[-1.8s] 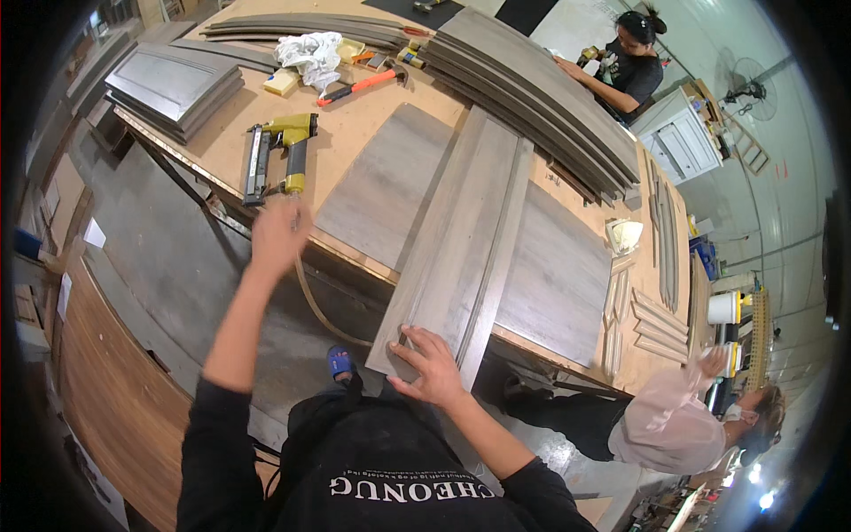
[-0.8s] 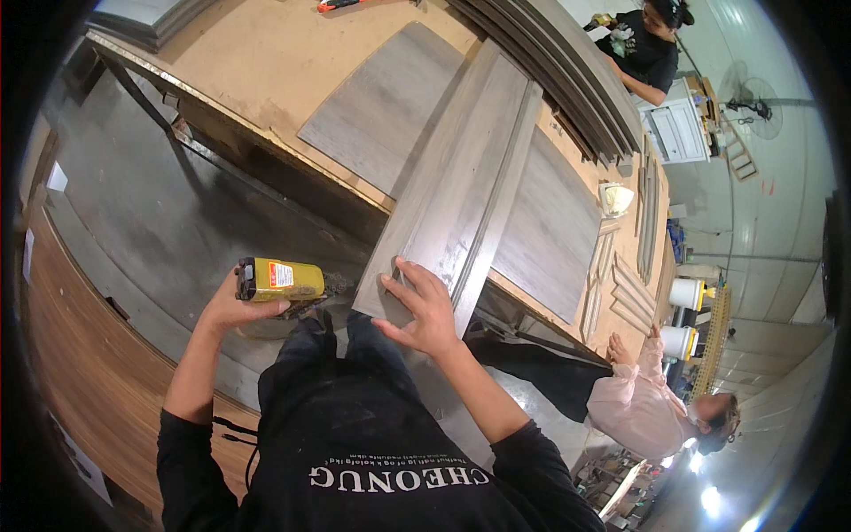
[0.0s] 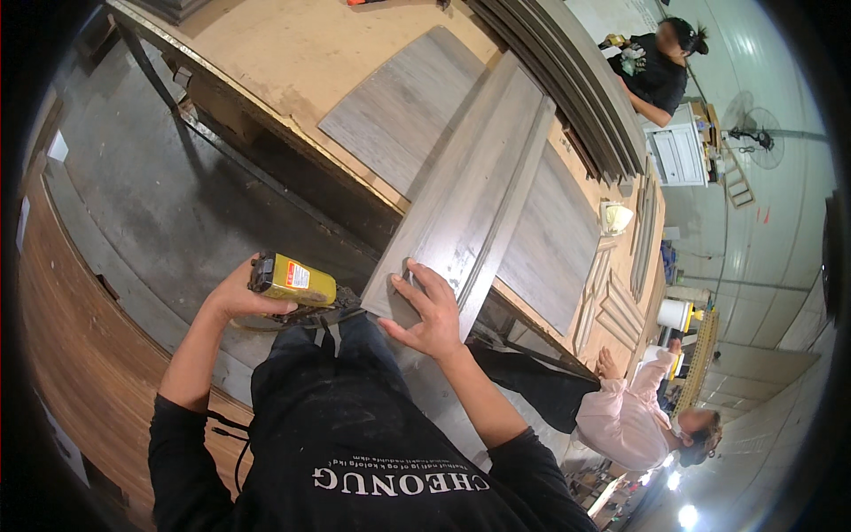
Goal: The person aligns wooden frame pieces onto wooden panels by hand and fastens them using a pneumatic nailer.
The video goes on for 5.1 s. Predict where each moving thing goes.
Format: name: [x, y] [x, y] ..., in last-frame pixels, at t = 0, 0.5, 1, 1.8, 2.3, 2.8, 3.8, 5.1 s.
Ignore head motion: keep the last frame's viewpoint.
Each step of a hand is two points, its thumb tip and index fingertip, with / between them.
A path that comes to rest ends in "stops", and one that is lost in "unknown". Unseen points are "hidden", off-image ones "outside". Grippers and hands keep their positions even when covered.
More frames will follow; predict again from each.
yellow pneumatic nailer: [298, 285] [298, 280] [299, 24] hidden hidden outside stops
gray wooden panel with frame: [468, 193] [473, 192] [480, 191] [509, 243] [507, 262] [485, 226] [542, 200] [520, 169]
left hand: [290, 308]/[288, 275] [293, 308]/[289, 267] [285, 46]/[275, 20] [463, 82]/[447, 64] [399, 72]/[386, 69] [248, 28]/[244, 40] outside [369, 2]/[399, 13]
right hand: [389, 319]/[397, 280] [387, 318]/[396, 279] [403, 338]/[390, 337] [501, 362]/[514, 362] [511, 365]/[518, 362] [564, 331]/[561, 322] [603, 294]/[602, 286] [601, 312]/[598, 302]

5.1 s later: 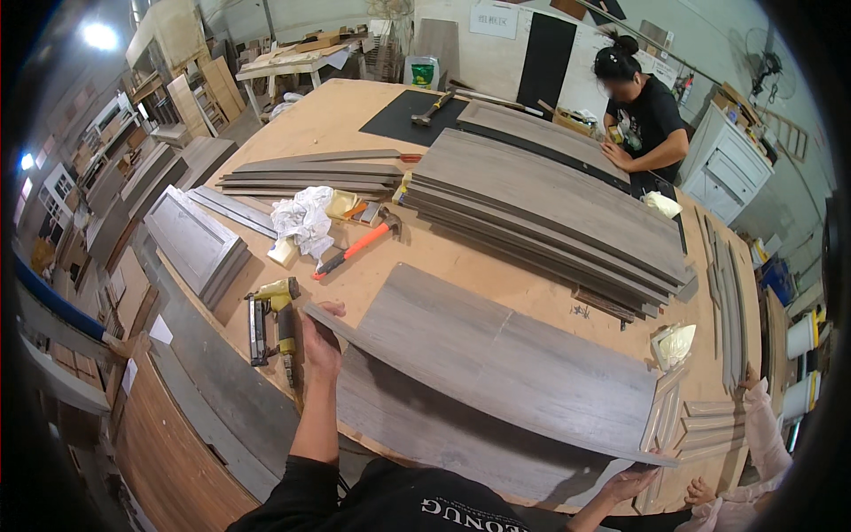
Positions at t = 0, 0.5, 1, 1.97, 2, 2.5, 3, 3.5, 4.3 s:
gray wooden panel with frame: [479, 406] [492, 391] [478, 413] [507, 401] [507, 401] [517, 401] [515, 401] [514, 401] [506, 389]
left hand: [297, 316]/[331, 304] [347, 307]/[343, 313] [336, 319]/[335, 319] [303, 351]/[304, 337] [300, 354]/[302, 341] [314, 357]/[316, 349] [311, 355]/[311, 348] [311, 356]/[310, 353] [298, 344]/[297, 345]
right hand: [659, 470]/[662, 454] [642, 427]/[639, 427] [622, 428]/[622, 431] [603, 470]/[609, 463] [602, 470]/[610, 462] [606, 465]/[611, 462] [605, 466]/[611, 463] [607, 467]/[611, 465] [609, 455]/[609, 455]

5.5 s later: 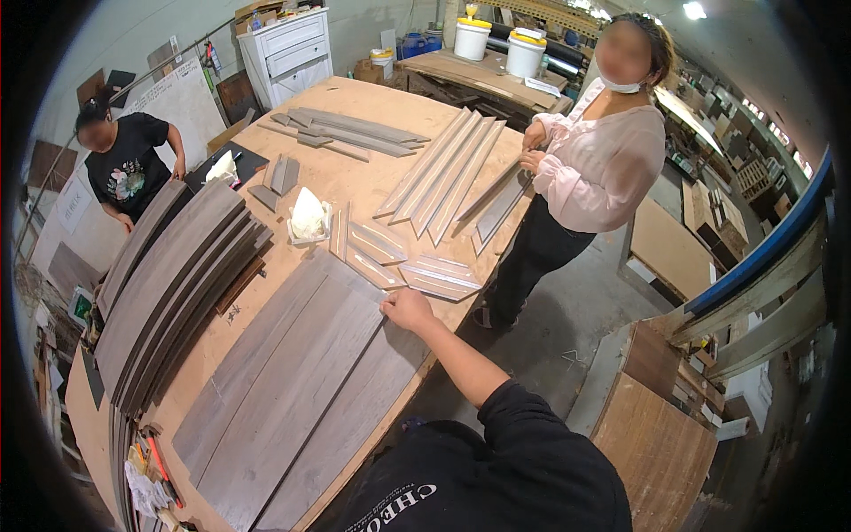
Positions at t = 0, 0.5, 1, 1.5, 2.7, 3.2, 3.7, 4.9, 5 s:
gray wooden panel with frame: [283, 390] [286, 391] [284, 388] [277, 389] [289, 429] [287, 418] [285, 427] [306, 399] [307, 398]
left hand: [235, 520]/[236, 522] [228, 524]/[232, 529] [228, 527]/[231, 531] [223, 520]/[225, 522] outside/[265, 530] [256, 526]/[251, 518] [259, 521]/[252, 521] outside outside
right hand: [383, 308]/[387, 308] [377, 305]/[380, 304] [361, 298]/[368, 296] [347, 291]/[354, 288] [363, 251]/[376, 252] [410, 263]/[413, 254] [420, 288]/[414, 271] [411, 327]/[414, 314] [411, 327]/[414, 315]

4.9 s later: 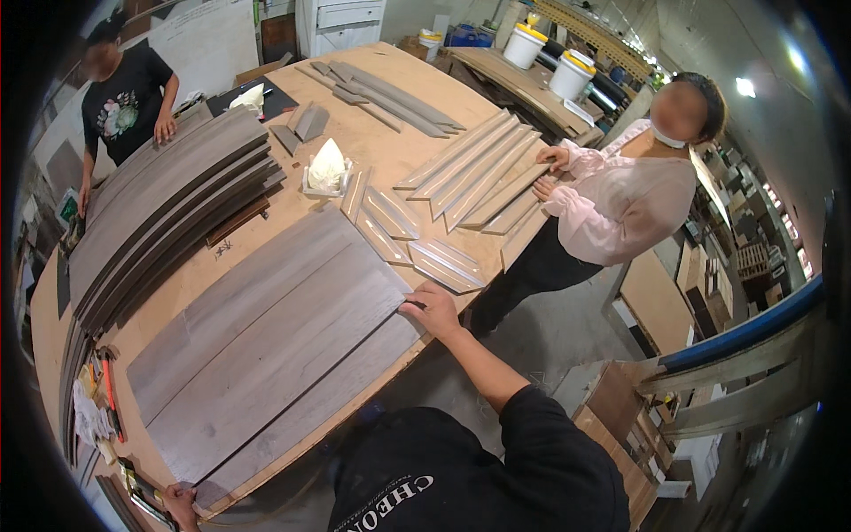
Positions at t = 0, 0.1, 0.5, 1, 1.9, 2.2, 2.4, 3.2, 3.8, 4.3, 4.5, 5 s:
gray wooden panel with frame: [277, 356] [277, 356] [275, 354] [271, 353] [271, 361] [274, 354] [261, 373] [226, 401] [213, 405] [253, 384] [261, 379] [265, 384]
left hand: [190, 491]/[183, 490] [187, 489]/[181, 488] [185, 488]/[181, 483] [188, 483]/[179, 483] [329, 384]/[318, 362] [332, 383]/[322, 363] [334, 381]/[323, 364] [238, 448]/[210, 437] [198, 466]/[184, 464] [194, 471]/[187, 467] [183, 458]/[181, 455] [182, 461]/[183, 462]
right hand: [403, 309]/[408, 297] [403, 309]/[409, 298] [402, 307]/[407, 299] [392, 317]/[403, 294] [271, 297]/[280, 289] [273, 296]/[282, 288] [273, 297]/[282, 290] [190, 359]/[195, 352] [235, 347]/[223, 317] [360, 285]/[387, 260] [378, 277]/[403, 261] [399, 284]/[419, 273]

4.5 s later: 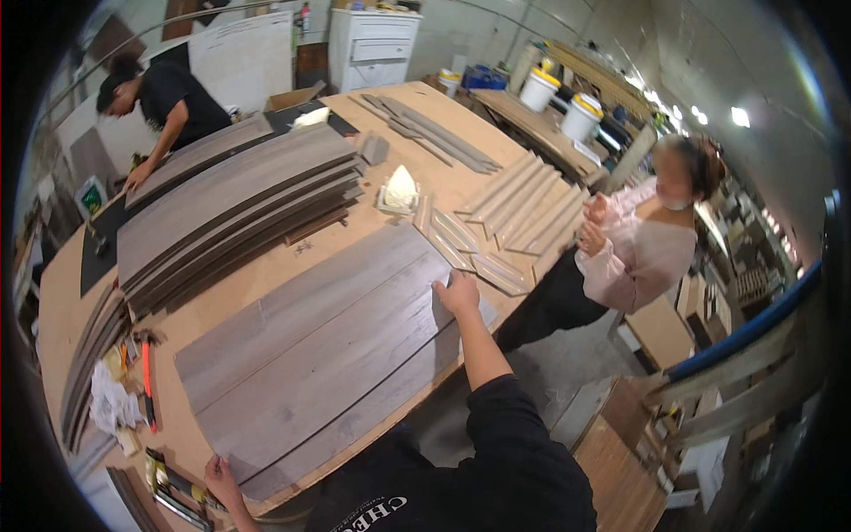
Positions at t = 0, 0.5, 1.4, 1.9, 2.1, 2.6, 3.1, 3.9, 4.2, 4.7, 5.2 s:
yellow pneumatic nailer: [174, 488] [174, 488] [175, 525] [214, 509] [216, 508] [222, 510] [215, 506] [190, 469] [190, 469] [171, 433] [170, 427]
gray wooden panel with frame: [326, 372] [331, 377] [321, 382] [316, 387] [318, 387] [320, 386] [321, 385] [325, 383] [322, 382] [332, 377] [329, 376]
left hand: [221, 458]/[217, 455] [219, 460]/[219, 463] [183, 531]/[178, 527] [230, 523]/[228, 518] [232, 523]/[231, 519] [238, 523]/[236, 520] [231, 518]/[228, 515] [200, 476]/[199, 474] [201, 475]/[199, 474] [177, 435]/[175, 438] [178, 433]/[174, 434]
right hand: [435, 285]/[454, 274] [453, 291]/[467, 283] [245, 427]/[231, 402] stops

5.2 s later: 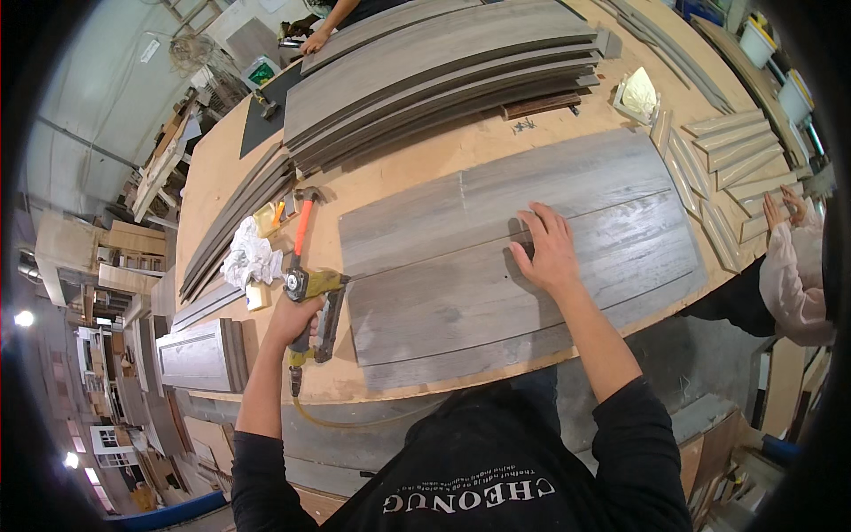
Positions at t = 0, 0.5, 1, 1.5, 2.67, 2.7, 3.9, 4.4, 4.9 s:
yellow pneumatic nailer: [314, 295] [312, 287] [336, 354] [401, 385] [517, 361] [517, 361] [630, 314] [660, 294] [664, 285]
gray wooden panel with frame: [523, 282] [521, 283] [529, 272] [554, 265] [574, 267] [575, 266] [578, 260] [579, 257] [576, 252]
left hand: [322, 301]/[317, 301] [319, 291]/[315, 293] [349, 367]/[342, 357] [413, 386]/[405, 383] [533, 368]/[511, 362] [534, 367]/[512, 362] [646, 330]/[623, 317] [673, 310]/[653, 301] [676, 302]/[656, 290]
right hand: [518, 244]/[525, 213] [517, 246]/[525, 215] [529, 243]/[538, 210] [665, 249]/[674, 217] [679, 262]/[673, 236] [680, 262]/[674, 237] [648, 237]/[642, 212] stops

